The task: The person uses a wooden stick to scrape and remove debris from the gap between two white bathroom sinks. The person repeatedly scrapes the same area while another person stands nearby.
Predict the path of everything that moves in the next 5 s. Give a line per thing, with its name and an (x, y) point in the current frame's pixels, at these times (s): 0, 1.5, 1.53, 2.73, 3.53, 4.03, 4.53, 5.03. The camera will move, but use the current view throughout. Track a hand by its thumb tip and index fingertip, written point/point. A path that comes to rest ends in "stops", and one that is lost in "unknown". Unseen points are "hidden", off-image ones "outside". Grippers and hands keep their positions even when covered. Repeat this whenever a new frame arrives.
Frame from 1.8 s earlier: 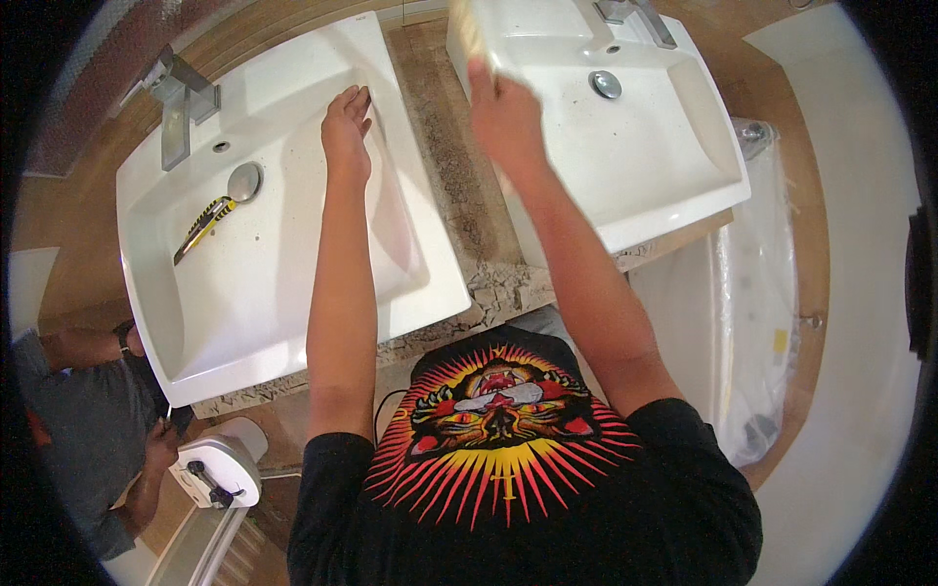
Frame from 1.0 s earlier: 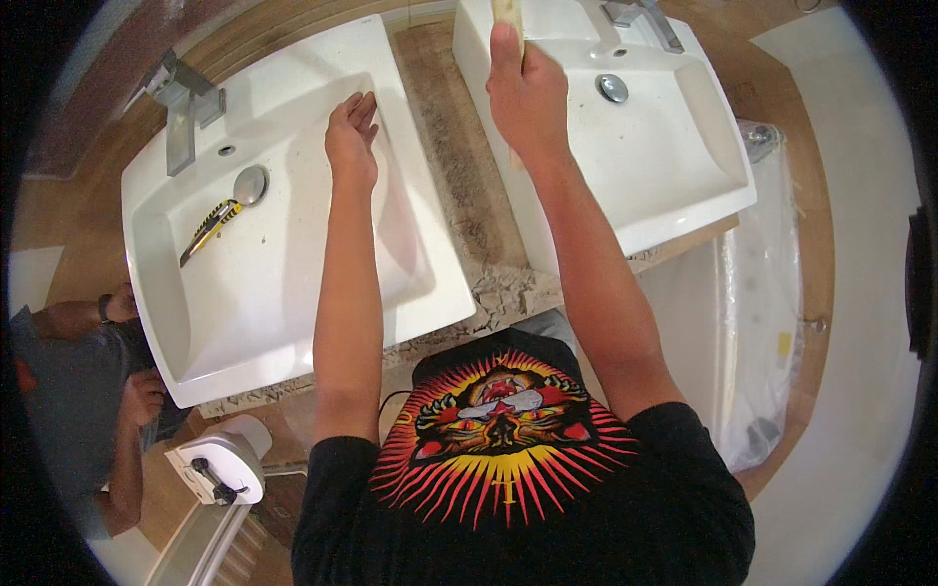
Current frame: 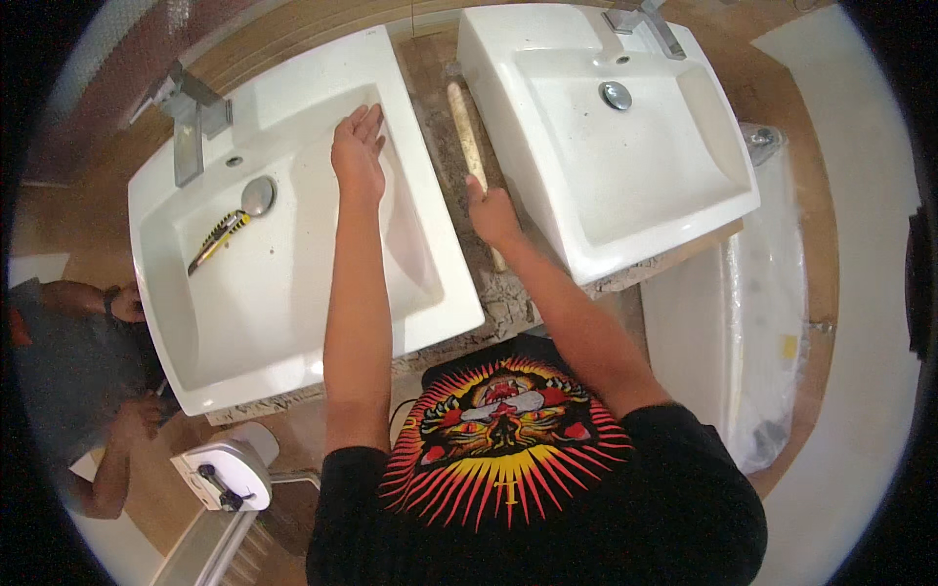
hammer with a pale wooden handle: (472, 152) (479, 146) (481, 148) (495, 12) (456, 122) (490, 19) (458, 138) (459, 106)
right hand: (467, 161)/(482, 181) (471, 160)/(478, 191) (474, 160)/(480, 192) (465, 48)/(468, 76) (454, 121)/(470, 138) (487, 43)/(486, 81) (462, 149)/(475, 176) (454, 104)/(464, 129)

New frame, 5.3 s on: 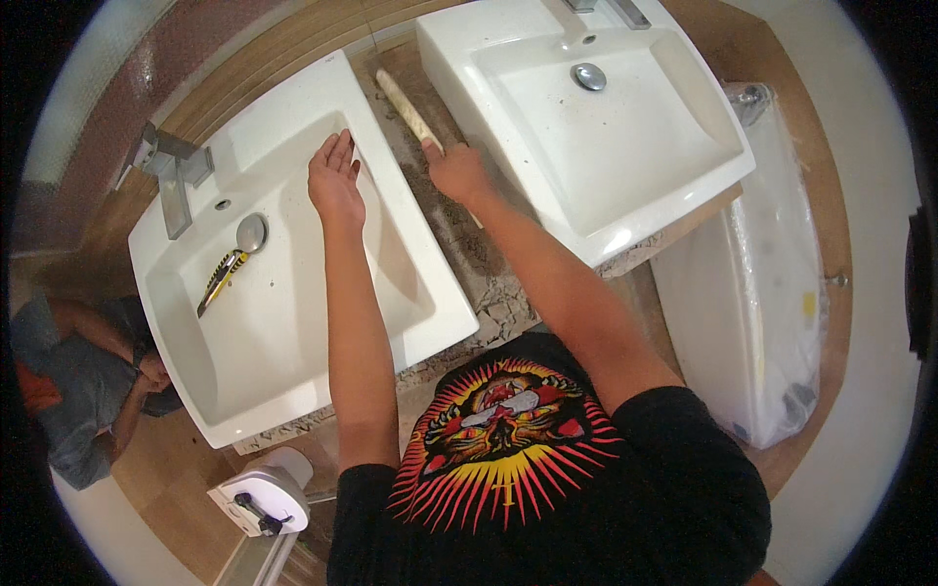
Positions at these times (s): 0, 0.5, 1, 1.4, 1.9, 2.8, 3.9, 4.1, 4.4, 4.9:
hammer with a pale wooden handle: (421, 129) (432, 147) (422, 15) (434, 105) (418, 39) (432, 170) (419, 113) (424, 142) (398, 95) (404, 64)
left hand: (317, 150)/(333, 134) (317, 149)/(334, 132) (319, 152)/(335, 135) (319, 151)/(335, 134) (322, 151)/(335, 133) (318, 154)/(334, 136) (341, 146)/(340, 136) stops
right hand: (422, 137)/(443, 159) (423, 142)/(438, 162) (405, 30)/(419, 68) (434, 133)/(451, 156) (416, 80)/(426, 99) (427, 170)/(444, 189) (426, 135)/(438, 172) (423, 140)/(439, 175) (411, 113)/(425, 145) (409, 86)/(423, 117)

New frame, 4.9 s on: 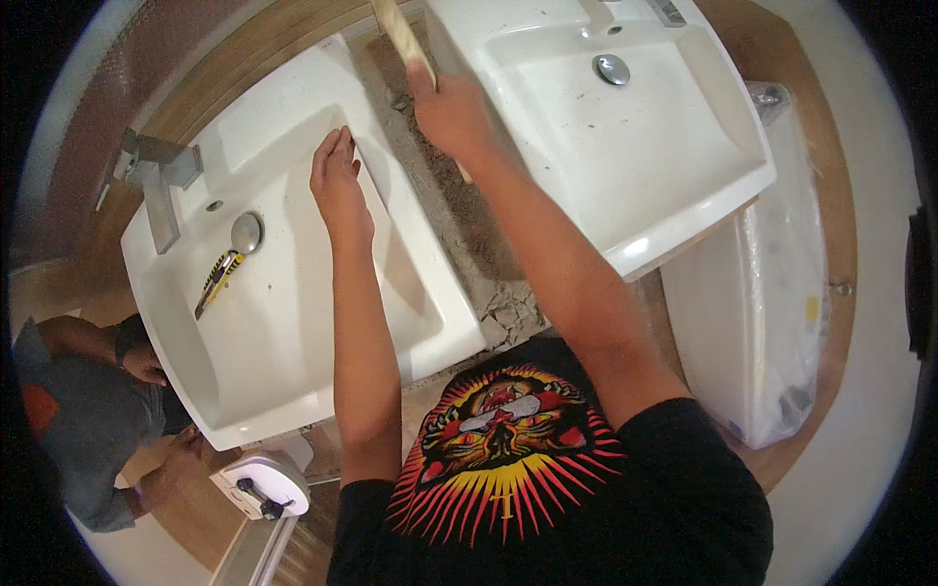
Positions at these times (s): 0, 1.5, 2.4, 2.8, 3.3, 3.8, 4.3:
hammer with a pale wooden handle: (410, 51) (429, 93) (416, 31) (425, 121) (429, 87) outside (435, 109)
right hand: (416, 77)/(431, 109) (435, 110)/(455, 141) (422, 67)/(433, 98) (429, 131)/(451, 155) (427, 89)/(443, 100) (419, 27)/(436, 60) (437, 120)/(457, 147)

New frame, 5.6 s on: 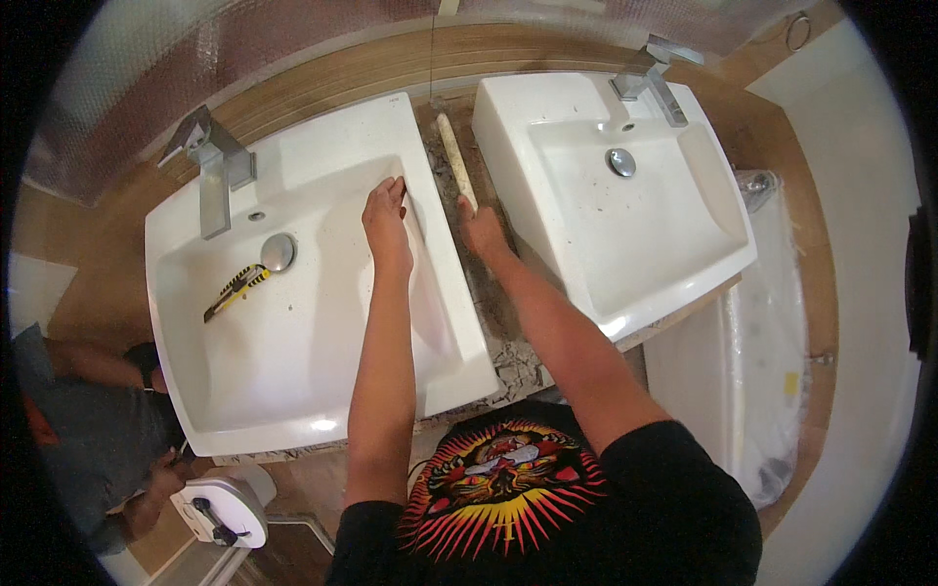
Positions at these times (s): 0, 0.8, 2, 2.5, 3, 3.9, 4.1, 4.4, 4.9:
hammer with a pale wooden handle: (462, 176) (460, 189) (462, 130) (477, 170) (463, 111) (457, 171) (446, 150) (457, 168) (459, 171)
right hand: (459, 188)/(472, 209) (461, 205)/(475, 226) (466, 150)/(477, 177) (472, 188)/(478, 214) (461, 136)/(467, 163) (454, 177)/(463, 204) (450, 166)/(462, 191) (453, 166)/(463, 194) (459, 184)/(470, 214)

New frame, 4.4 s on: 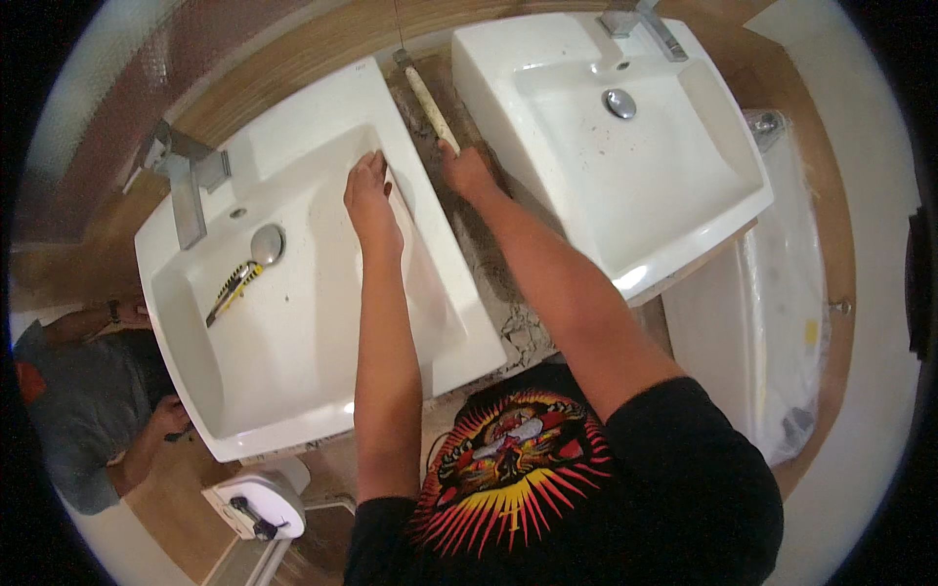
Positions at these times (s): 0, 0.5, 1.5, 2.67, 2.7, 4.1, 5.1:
hammer with a pale wooden handle: (441, 127) (444, 131) (575, 349) (602, 377) (599, 377) hidden (682, 355)
left hand: (359, 164)/(372, 148) (362, 163)/(374, 150) (432, 325)/(424, 295) (538, 401)/(530, 391) (541, 397)/(534, 387) (816, 527)/(819, 509) (850, 460)/(859, 458)
right hand: (436, 126)/(452, 154) (445, 144)/(462, 174) (597, 380)/(602, 377) (622, 409)/(627, 409) (617, 409)/(622, 409) (640, 391)/(642, 388) (683, 376)/(684, 380)

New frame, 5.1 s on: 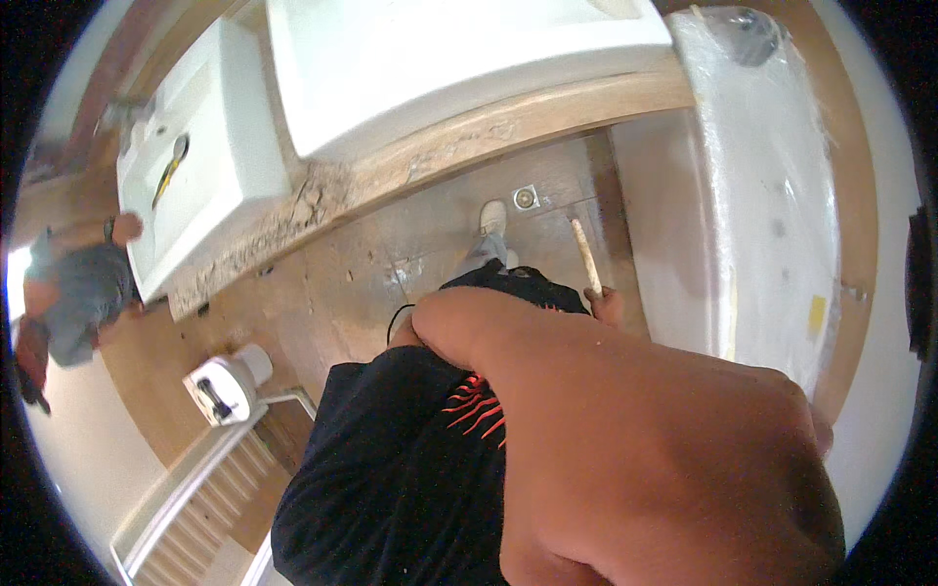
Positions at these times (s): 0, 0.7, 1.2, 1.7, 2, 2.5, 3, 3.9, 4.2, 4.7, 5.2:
hammer with a pale wooden handle: (589, 264) (694, 201) (718, 136) (703, 123) (692, 126) (684, 123) (688, 138) (703, 156) (642, 153) (566, 155) (400, 197)
left hand: outside (622, 173)/(634, 169) (683, 231)/(676, 208) (695, 197)/(684, 209) (693, 199)/(685, 213) (611, 204)/(603, 210) (554, 194)/(538, 190) (512, 206)/(499, 206) (515, 212)/(503, 214) (426, 242)/(415, 244) (234, 226)/(220, 218)
right hand: (586, 290)/(593, 299) (700, 226)/(699, 230) (724, 155)/(724, 159) (711, 142)/(708, 149) (705, 145)/(703, 158) (693, 134)/(697, 155) (698, 152)/(698, 180) (711, 173)/(724, 194) (658, 159)/(670, 160) (583, 162)/(594, 160) (411, 216)/(440, 208)

